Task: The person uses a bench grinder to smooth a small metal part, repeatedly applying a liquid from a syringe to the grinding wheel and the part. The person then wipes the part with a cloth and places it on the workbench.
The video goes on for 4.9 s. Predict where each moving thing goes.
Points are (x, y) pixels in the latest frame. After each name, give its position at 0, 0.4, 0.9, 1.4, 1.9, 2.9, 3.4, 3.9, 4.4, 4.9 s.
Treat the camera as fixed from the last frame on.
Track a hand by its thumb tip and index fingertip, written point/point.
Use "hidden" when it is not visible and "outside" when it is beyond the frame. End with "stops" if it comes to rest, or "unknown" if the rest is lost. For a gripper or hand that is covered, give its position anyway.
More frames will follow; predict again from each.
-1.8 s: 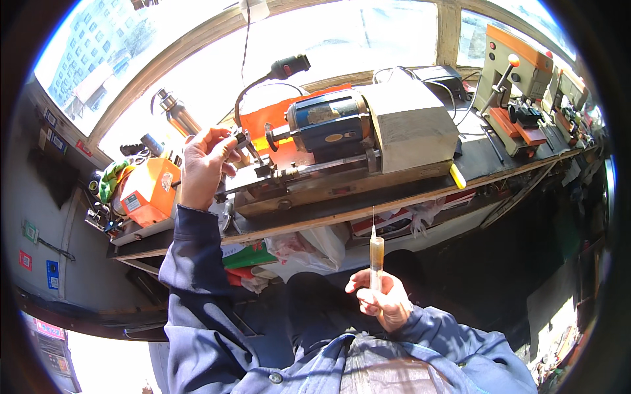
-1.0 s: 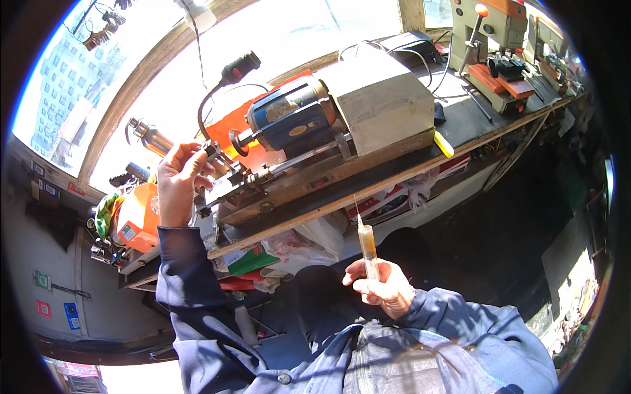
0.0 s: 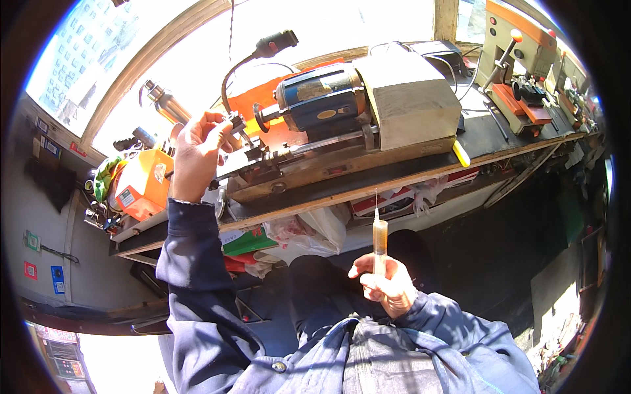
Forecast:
syringe with amber liquid: (380, 242) (382, 242) (383, 241) (382, 242) (377, 242) (378, 241) (379, 238) (396, 236) (385, 242) (382, 246)
dark metal lower clamp jaw: (236, 122) (236, 121) (250, 139) (248, 140) (244, 139) (246, 139) stops
left hand: (226, 123)/(227, 121) (229, 124)/(230, 121) (240, 140)/(241, 137) (247, 148)/(240, 137) (245, 149)/(240, 142) (250, 148)/(245, 137) (254, 142)/(240, 145) (196, 193)/(195, 185) (209, 233)/(203, 228) (194, 219)/(183, 213)
right hand: (364, 280)/(357, 264) (367, 278)/(358, 265) (368, 277)/(359, 263) (367, 278)/(359, 263) (362, 277)/(357, 263) (364, 275)/(357, 260) (368, 272)/(360, 259) (382, 272)/(375, 256) (373, 275)/(380, 276) (366, 274)/(376, 278)

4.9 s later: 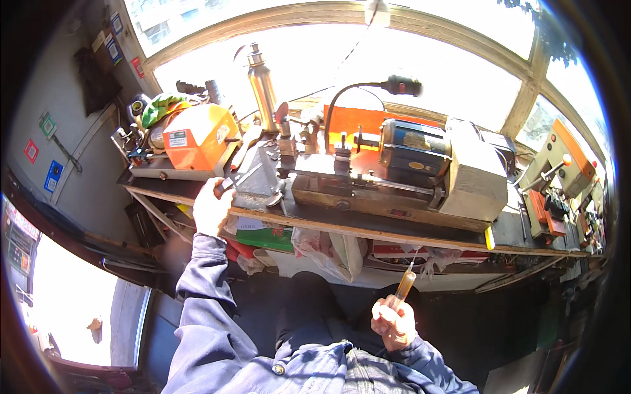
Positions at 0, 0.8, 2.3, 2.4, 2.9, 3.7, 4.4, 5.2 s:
shiny square metal clamp block: (225, 186) (351, 264) (360, 298) (358, 294) (333, 264) (325, 246) (353, 272) (374, 306)
left hand: (232, 193)/(223, 182) (347, 273)/(351, 254) (355, 305)/(363, 289) (341, 294)/(356, 282) (314, 270)/(337, 255) (305, 255)/(329, 244) (349, 279)/(348, 276) (373, 314)/(371, 301)
right hand: (381, 308)/(387, 315) (381, 306)/(377, 305) (384, 311)/(380, 300) (383, 311)/(379, 300) (384, 310)/(379, 301) (388, 307)/(381, 305) (380, 308)/(379, 294) (379, 313)/(372, 300)

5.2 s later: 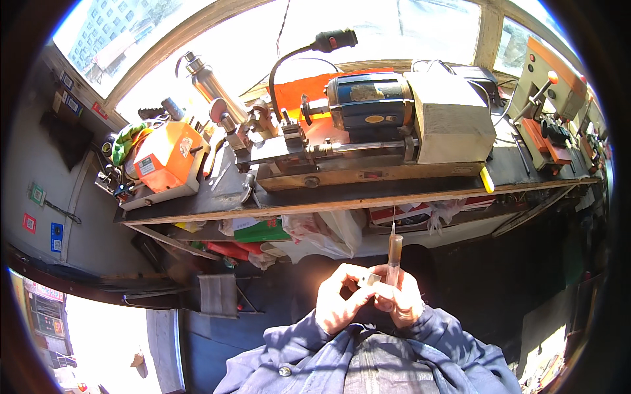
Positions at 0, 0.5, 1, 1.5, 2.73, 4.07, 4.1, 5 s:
shiny square metal clamp block: (371, 281) (373, 294) (280, 171) (275, 105) (277, 108) (286, 118) stops
left hand: (373, 288)/(369, 275) (371, 296)/(377, 278) (282, 183)/(272, 168) (272, 112)/(271, 104) (274, 115)/(274, 109) (279, 115)/(280, 108) stops
right hand: (379, 287)/(372, 273) (389, 278)/(368, 288) (383, 279)/(368, 282) (388, 277)/(374, 281) (384, 278)/(371, 282) stops

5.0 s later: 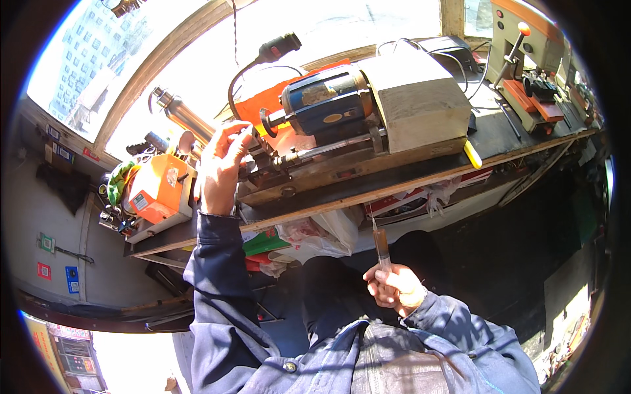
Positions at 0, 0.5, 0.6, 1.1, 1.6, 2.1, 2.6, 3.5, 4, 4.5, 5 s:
syringe with amber liquid: (383, 249) (377, 249) (378, 248) (375, 248) (388, 249) (409, 255) (410, 253) (454, 237) (494, 150) (479, 137) (503, 134)
clamp knob with cylindrical metal stem: (232, 212) (232, 212) (232, 212) (232, 212) (232, 212) (232, 213) (226, 209) (330, 272) (346, 279) (344, 278) (349, 277)
left hand: (246, 137)/(247, 128) (245, 140)/(251, 130) (244, 139)/(250, 129) (249, 140)/(250, 131) (206, 161)/(207, 147) (242, 224)/(227, 209) (220, 211)/(219, 207) (325, 279)/(323, 271) (341, 286)/(339, 277) (338, 284)/(336, 276) (345, 288)/(341, 280)
right hand: (378, 273)/(367, 278) (375, 272)/(364, 278) (375, 272)/(364, 277) (373, 272)/(362, 276) (382, 273)/(374, 277) (403, 272)/(403, 274) (403, 269)/(404, 271) (442, 258)/(445, 245) (498, 173)/(500, 158) (482, 151)/(479, 134) (509, 144)/(511, 141)

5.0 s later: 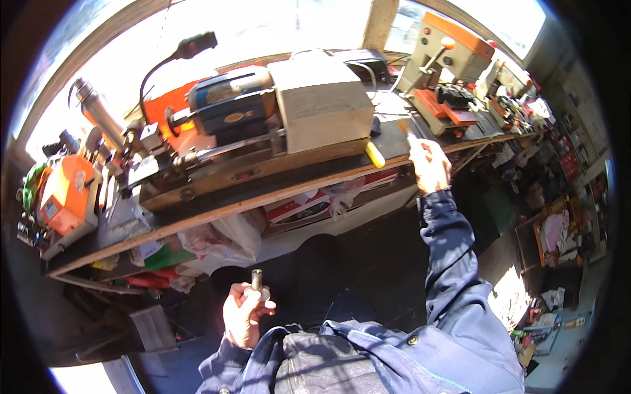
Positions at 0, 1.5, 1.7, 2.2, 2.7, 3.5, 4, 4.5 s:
syringe with amber liquid: (410, 138) (435, 160) (393, 205) (342, 230) (407, 143) (396, 128) (394, 135) (390, 144)
clamp knob with cylindrical metal stem: (257, 283) (258, 281) (259, 279) (262, 282) (266, 290) (270, 293) (289, 289) (280, 287)
left hand: (255, 293)/(249, 287) (246, 289)/(253, 281) (247, 287)/(254, 280) (253, 289)/(251, 282) (268, 303)/(273, 292) (277, 303)/(279, 296) (290, 299)/(296, 294) (281, 300)/(284, 294)
right hand: (415, 147)/(418, 144) (453, 178)/(449, 164) (429, 238)/(423, 211) (389, 255)/(387, 234) (412, 156)/(417, 148) (400, 134)/(406, 129) (382, 128)/(380, 113) (409, 120)/(409, 110)

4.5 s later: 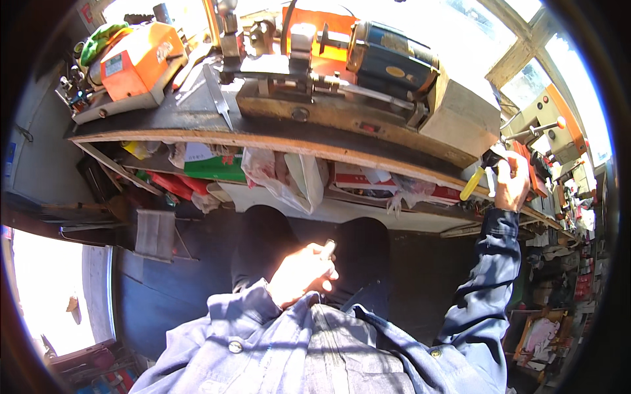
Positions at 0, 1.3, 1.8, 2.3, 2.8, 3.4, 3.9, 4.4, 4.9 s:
clamp knob with cylindrical metal stem: (327, 250) (319, 254) (338, 263) (352, 268) (344, 261) (348, 265) (334, 265) (321, 261) (304, 250)
small dark gray cloth: (492, 158) (391, 265) (352, 264) (365, 262) (355, 261) (357, 265) (368, 270) (353, 266) (340, 264)
left hand: (329, 264)/(331, 260) (325, 264)/(322, 260) (338, 274)/(337, 268) (359, 281)/(355, 281) (347, 274)/(345, 271) (352, 279)/(353, 275) (338, 281)/(335, 281) (331, 274)/(334, 271) (318, 265)/(317, 265)
right hand: (504, 162)/(507, 154) (402, 268)/(399, 265) (347, 276)/(353, 268) (356, 268)/(367, 267) (355, 275)/(354, 264) (359, 268)/(359, 264) (389, 263)/(369, 255) (355, 277)/(359, 265) (357, 269)/(352, 260)

